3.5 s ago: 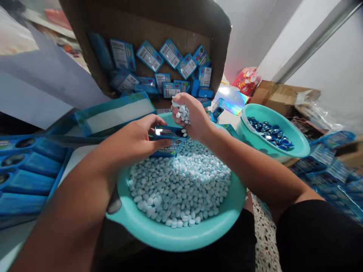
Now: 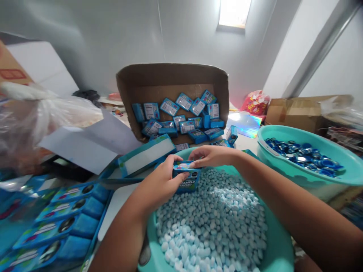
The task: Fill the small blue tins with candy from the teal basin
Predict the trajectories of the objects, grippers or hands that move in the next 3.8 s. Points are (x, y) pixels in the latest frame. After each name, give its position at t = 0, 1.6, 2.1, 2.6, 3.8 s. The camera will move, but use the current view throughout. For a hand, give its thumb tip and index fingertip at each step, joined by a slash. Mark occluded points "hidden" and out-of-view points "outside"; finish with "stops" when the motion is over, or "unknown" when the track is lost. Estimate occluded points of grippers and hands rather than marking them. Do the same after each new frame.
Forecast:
small blue candy tin: (187, 177) (139, 197) (138, 197) (136, 203) (121, 203)
left hand: (188, 172)/(184, 163) (140, 179)/(137, 185) (141, 181)/(137, 186) (139, 183)/(137, 186) (120, 178)/(125, 178)

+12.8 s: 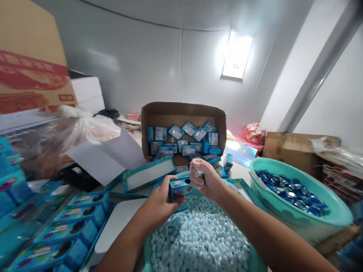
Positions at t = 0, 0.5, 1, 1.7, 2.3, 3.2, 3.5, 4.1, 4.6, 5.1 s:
small blue candy tin: (181, 190) (187, 197) (186, 198) (184, 198) (185, 196) (180, 192) (179, 191) (176, 185) (170, 179) (174, 182)
left hand: (183, 197)/(179, 181) (185, 206)/(185, 189) (186, 205)/(186, 190) (185, 205)/(186, 190) (185, 204)/(186, 189) (185, 194)/(179, 179) (184, 191)/(178, 177) (182, 188)/(173, 173) (178, 180)/(164, 168) (181, 185)/(171, 172)
right hand: (193, 164)/(195, 169) (193, 161)/(194, 165) (191, 164)/(192, 164) (192, 165)/(192, 166) (193, 166)/(194, 168) (187, 170)/(182, 176) (187, 168)/(180, 180) (184, 169)/(181, 169) (173, 225)/(178, 214) (175, 248)/(182, 235)

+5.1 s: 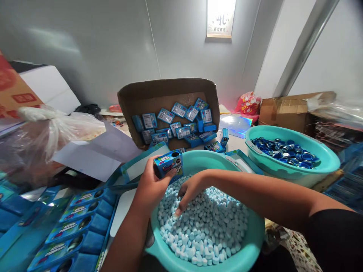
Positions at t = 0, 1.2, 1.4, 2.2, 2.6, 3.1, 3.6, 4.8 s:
small blue candy tin: (169, 165) (181, 178) (183, 180) (181, 182) (183, 183) (181, 179) (175, 170) (177, 174)
handful of pale blue candies: hidden (191, 155) (189, 154) (187, 159) (188, 162) (186, 159) hidden hidden
left hand: (176, 167)/(165, 156) (185, 184)/(178, 172) (186, 186)/(179, 174) (188, 185)/(179, 173) (188, 185)/(180, 174) (185, 182)/(178, 172) (178, 175)/(169, 166) (181, 177)/(173, 168)
right hand: (180, 221)/(186, 208) (180, 150)/(182, 152) (179, 145)/(181, 148) (177, 145)/(180, 150) (178, 145)/(181, 149) (179, 149)/(180, 151) (194, 181)/(199, 180) (186, 165)/(189, 165)

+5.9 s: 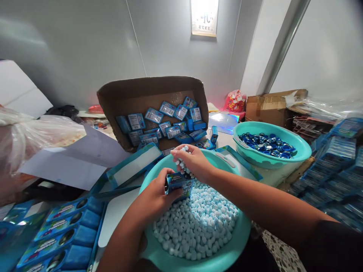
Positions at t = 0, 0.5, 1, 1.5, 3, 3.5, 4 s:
small blue candy tin: (179, 186) (178, 186) (177, 185) (176, 185) (107, 186) (116, 208) (106, 212)
left hand: (182, 189)/(177, 177) (182, 189)/(177, 177) (181, 188)/(177, 175) (181, 185)/(175, 174) (113, 183)/(85, 166) (119, 189)/(105, 174) (80, 180)/(59, 175)
right hand: (171, 150)/(174, 154) (172, 154)/(173, 157) (172, 154)/(172, 162) (173, 151)/(178, 163) (163, 198)/(161, 186) (166, 198)/(166, 189) (178, 191)/(171, 194)

